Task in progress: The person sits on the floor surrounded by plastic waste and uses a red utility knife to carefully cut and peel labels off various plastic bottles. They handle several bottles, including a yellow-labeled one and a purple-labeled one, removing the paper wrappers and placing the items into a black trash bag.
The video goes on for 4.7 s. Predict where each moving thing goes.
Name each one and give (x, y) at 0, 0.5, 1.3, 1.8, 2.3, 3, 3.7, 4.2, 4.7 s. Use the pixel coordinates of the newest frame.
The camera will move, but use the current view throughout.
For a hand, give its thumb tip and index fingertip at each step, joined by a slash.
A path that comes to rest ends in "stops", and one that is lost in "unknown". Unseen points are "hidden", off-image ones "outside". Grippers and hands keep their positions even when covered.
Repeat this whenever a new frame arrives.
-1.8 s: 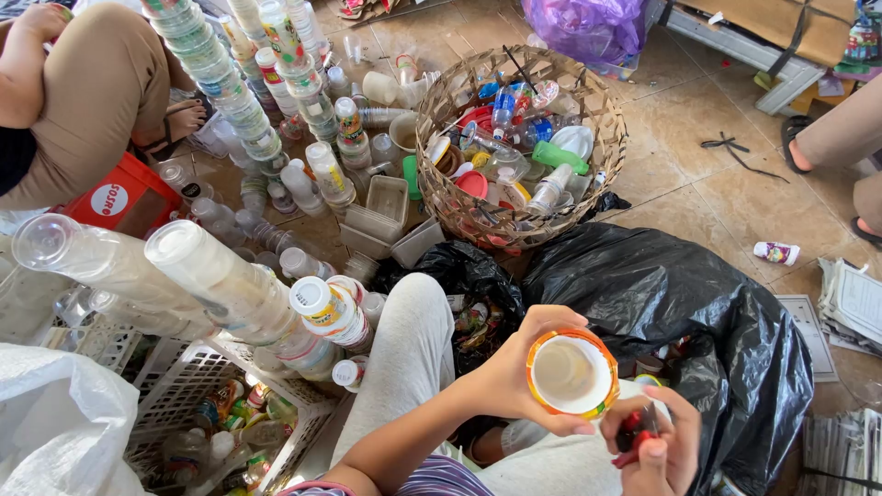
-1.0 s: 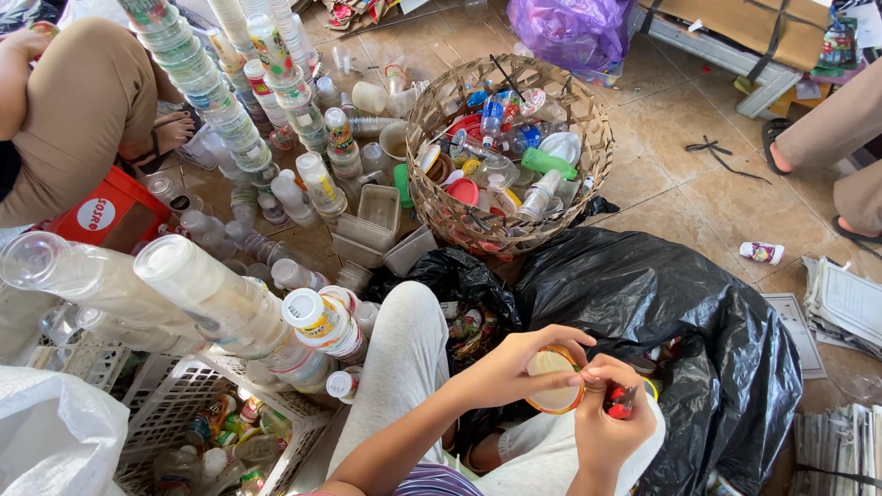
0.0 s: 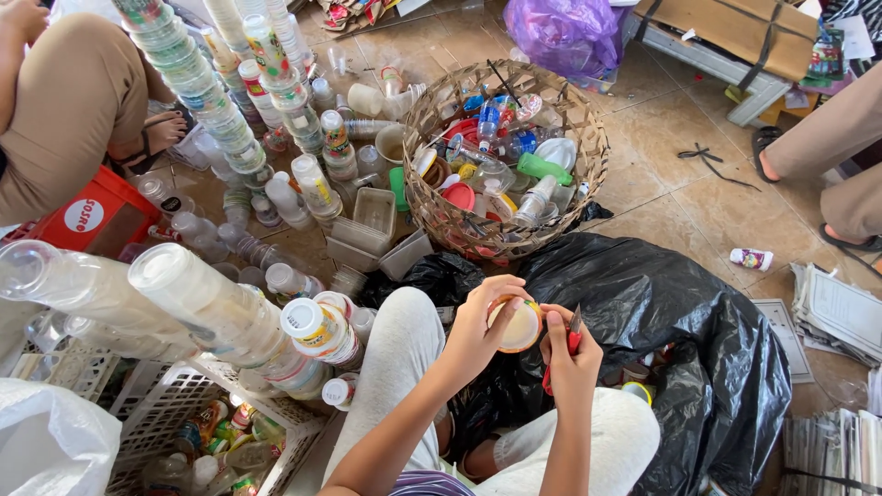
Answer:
white plastic cup with yellow label: (515, 322) (533, 301) (547, 290) (545, 299) (495, 255) (566, 290) (572, 344) (568, 344) (551, 344)
red utility knife: (566, 350) (582, 355) (579, 370) (591, 384) (561, 349) (601, 404) (597, 405) (596, 414) (590, 417)
left hand: (518, 305)/(519, 292) (529, 322)/(530, 309) (534, 329)/(535, 325) (538, 341)/(560, 314) (519, 293)/(502, 255) (603, 337)/(579, 269) (611, 369)/(588, 312) (609, 381)/(596, 324) (596, 367)/(573, 317)
right hand: (553, 317)/(541, 314) (550, 330)/(555, 331) (550, 338)/(555, 339) (560, 353)/(570, 353) (528, 335)/(542, 308) (610, 396)/(638, 347) (600, 410)/(648, 367) (623, 409)/(667, 363) (618, 399)/(653, 355)

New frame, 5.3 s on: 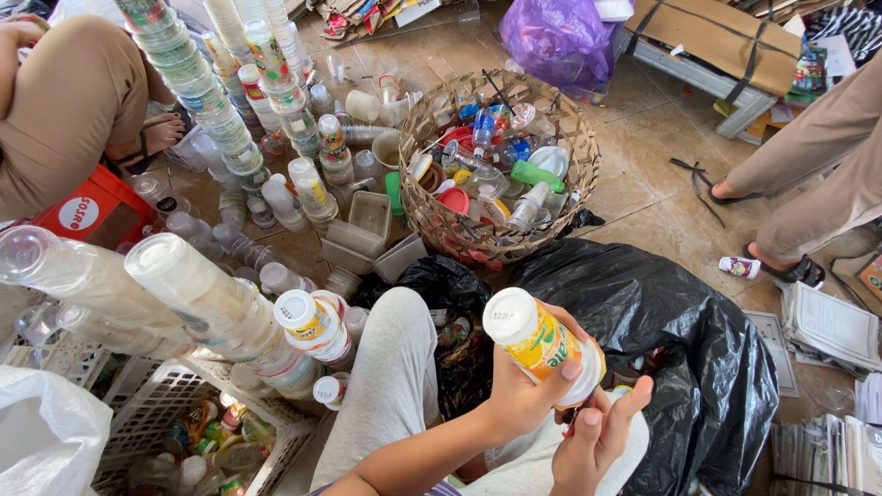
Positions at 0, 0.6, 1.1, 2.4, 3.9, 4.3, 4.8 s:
white plastic cup with yellow label: (537, 340) (539, 355) (551, 384) (520, 345) (504, 341) stops
red utility knife: (571, 422) (580, 427) hidden hidden (552, 413) (550, 416) (550, 400)
left hand: (581, 364)/(569, 325) (577, 384)/(556, 325) (585, 416)/(574, 356) (561, 349)/(522, 310) (542, 343)/(501, 308) (549, 342)/(509, 298) (540, 339)/(504, 296)
right hand: (595, 409)/(645, 374) (602, 421)/(654, 385) (573, 409)/(589, 371) (582, 401)/(632, 372) (573, 377)/(614, 344) (574, 386)/(588, 349) (581, 360)/(602, 322)

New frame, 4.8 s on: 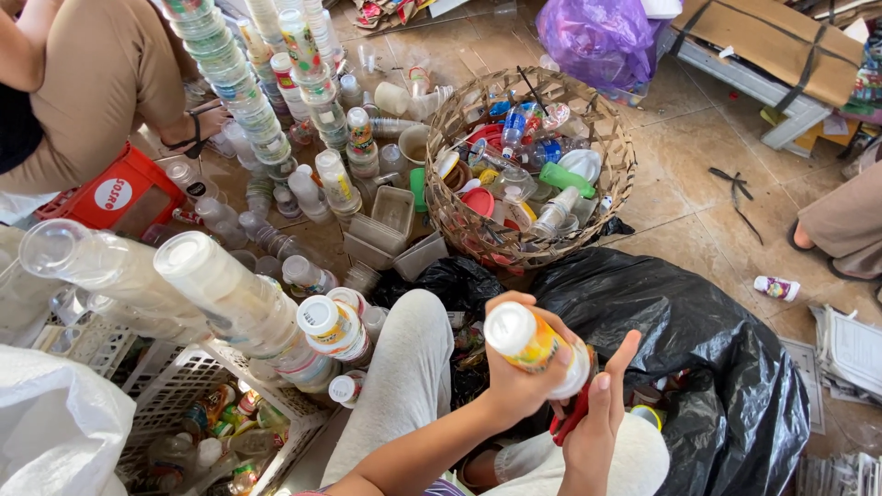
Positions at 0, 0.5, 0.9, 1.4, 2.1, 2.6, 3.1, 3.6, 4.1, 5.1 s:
white plastic cup with yellow label: (532, 346) (496, 318) (468, 317) (480, 313) (465, 307) (482, 313) (477, 313) (476, 324) (473, 294) (484, 314)
red utility knife: (572, 413) (576, 388) (576, 376) (565, 359) (556, 366) (558, 365) (549, 359) (556, 359) (559, 353) (539, 374)
left hand: (567, 352)/(532, 304) (529, 319)/(488, 284) (501, 317)/(467, 283) (510, 325)/(489, 291) (494, 307)/(471, 282) (511, 315)/(484, 289) (508, 311)/(478, 290) (503, 320)/(485, 301) (488, 293)/(472, 276) (502, 316)/(476, 288)
right hand: (608, 375)/(632, 335) (549, 356)/(653, 329) (545, 342)/(624, 306) (528, 341)/(559, 303) (522, 341)/(551, 317) (519, 339)/(559, 316) (519, 338)/(553, 330) (536, 335)/(567, 342) (534, 340)/(553, 318) (528, 371)/(563, 330)

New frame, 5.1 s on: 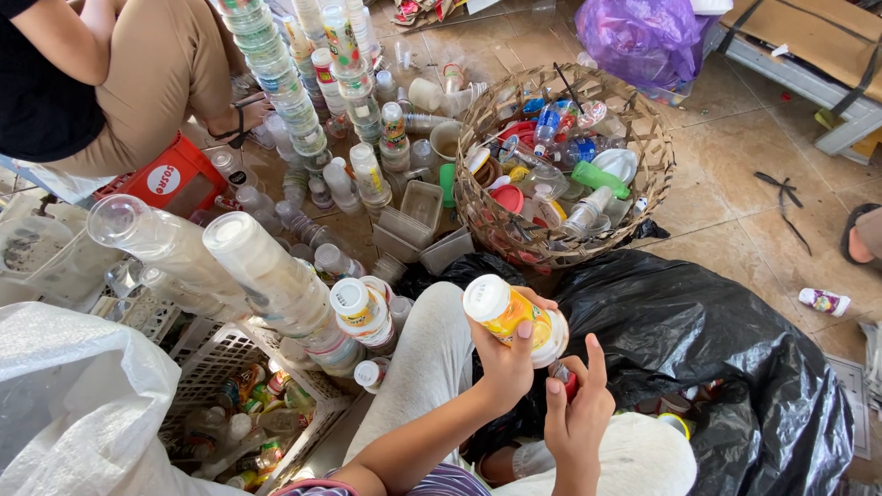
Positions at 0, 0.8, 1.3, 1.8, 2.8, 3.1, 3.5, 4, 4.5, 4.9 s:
white plastic cup with yellow label: (513, 317) (515, 326) (532, 349) (548, 356) (577, 353) (586, 353) (513, 320) (496, 343) (513, 319) (482, 347)
red utility knife: (565, 382) (574, 383) hidden hidden (595, 417) (589, 419) (541, 384) (532, 398) (529, 395) (514, 428)
left hand: (531, 320)/(505, 290) (551, 333)/(502, 291) (573, 362)/(525, 306) (588, 384)/(551, 303) (602, 386)/(579, 307) (608, 382)/(580, 306) (517, 318)/(515, 303) (508, 346)/(498, 324) (530, 333)/(525, 291) (509, 361)/(488, 318)
right hand: (554, 377)/(593, 338) (566, 375)/(599, 340) (592, 381)/(616, 336) (612, 385)/(633, 339) (644, 387)/(663, 340) (640, 371)/(659, 329) (571, 336)/(546, 326) (524, 364)/(520, 360) (539, 364)/(533, 363) (508, 392)/(506, 391)

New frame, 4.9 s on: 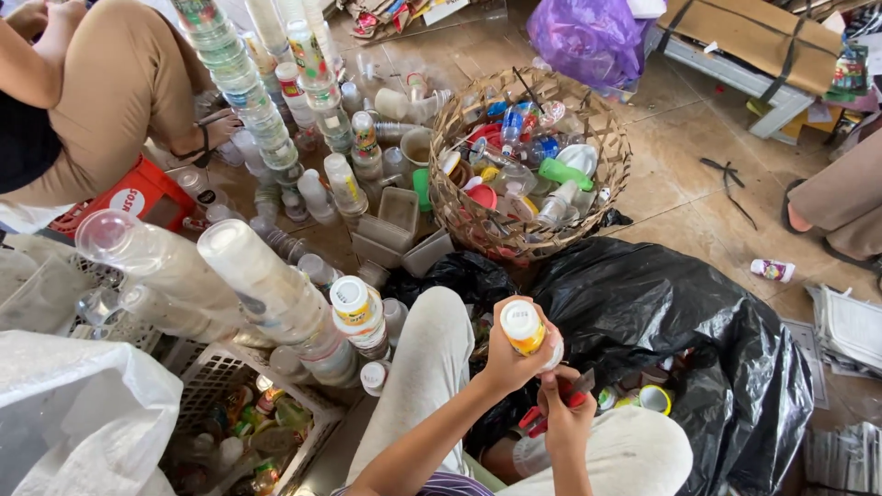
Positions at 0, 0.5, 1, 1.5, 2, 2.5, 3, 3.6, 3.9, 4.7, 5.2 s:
white plastic cup with yellow label: (528, 331) (532, 336) (522, 324) (563, 338) (570, 359) (583, 322) (594, 262) (579, 245) (573, 247) (575, 244) (603, 262)
red utility knife: (557, 405) (599, 406) (590, 383) (608, 401) (644, 381) (630, 385) (631, 387) (629, 311) (624, 310) (626, 314) (635, 312)
left hand: (554, 340)/(531, 304) (560, 350)/(538, 307) (551, 340)/(527, 299) (581, 363)/(563, 307) (594, 385)/(565, 324) (623, 346)/(582, 285) (636, 270)/(590, 232) (584, 239)/(573, 220) (580, 240)/(565, 221) (582, 236)/(568, 221) (629, 272)/(589, 226)
right hand: (547, 373)/(544, 374) (588, 376)/(586, 369) (554, 364)/(560, 349) (570, 378)/(580, 367) (604, 345)/(619, 332) (606, 349)/(601, 314) (662, 306)/(603, 309) (607, 311)/(639, 269) (603, 309)/(626, 269) (610, 317)/(627, 297) (675, 315)/(691, 281)

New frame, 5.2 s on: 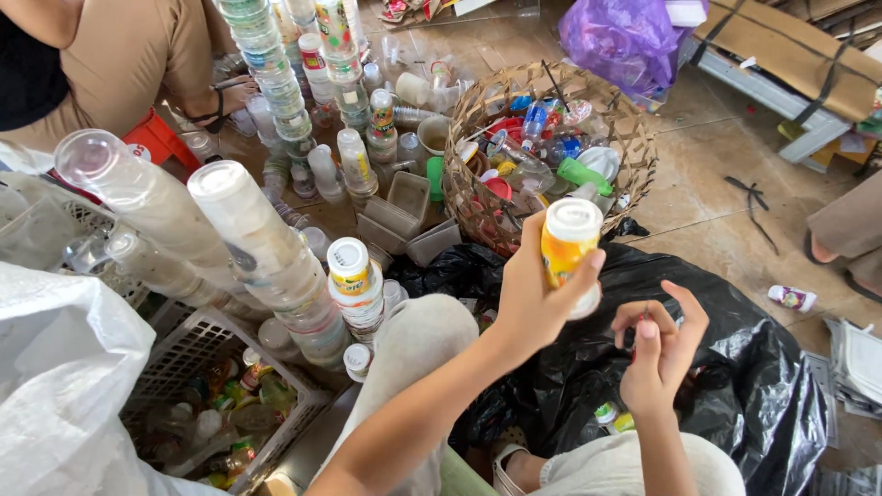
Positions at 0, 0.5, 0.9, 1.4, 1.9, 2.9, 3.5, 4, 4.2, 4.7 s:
white plastic cup with yellow label: (572, 251) (529, 231) (529, 264) (527, 253) (547, 267) (554, 265) (558, 269) (563, 269) (567, 272) (577, 278)
red utility knife: (607, 312) (616, 307) (606, 312) (603, 329) (619, 326) (624, 324) (628, 322) stops
left hand: (596, 262)/(563, 212) (543, 227)/(528, 207) (544, 284)/(514, 251) (534, 249)/(515, 223) (553, 261)/(542, 241) (559, 261)/(546, 238) (565, 265)/(552, 241) (568, 264)/(558, 240) (576, 268)/(563, 244) (584, 278)/(577, 246)
right hand: (647, 319)/(668, 285) (589, 308)/(605, 298) (573, 323)/(587, 296) (582, 334)/(598, 310) (595, 329)/(622, 305) (606, 329)/(632, 294) (612, 322)/(631, 291) (617, 319)/(631, 283) (620, 320)/(630, 285) (633, 317)/(637, 288)

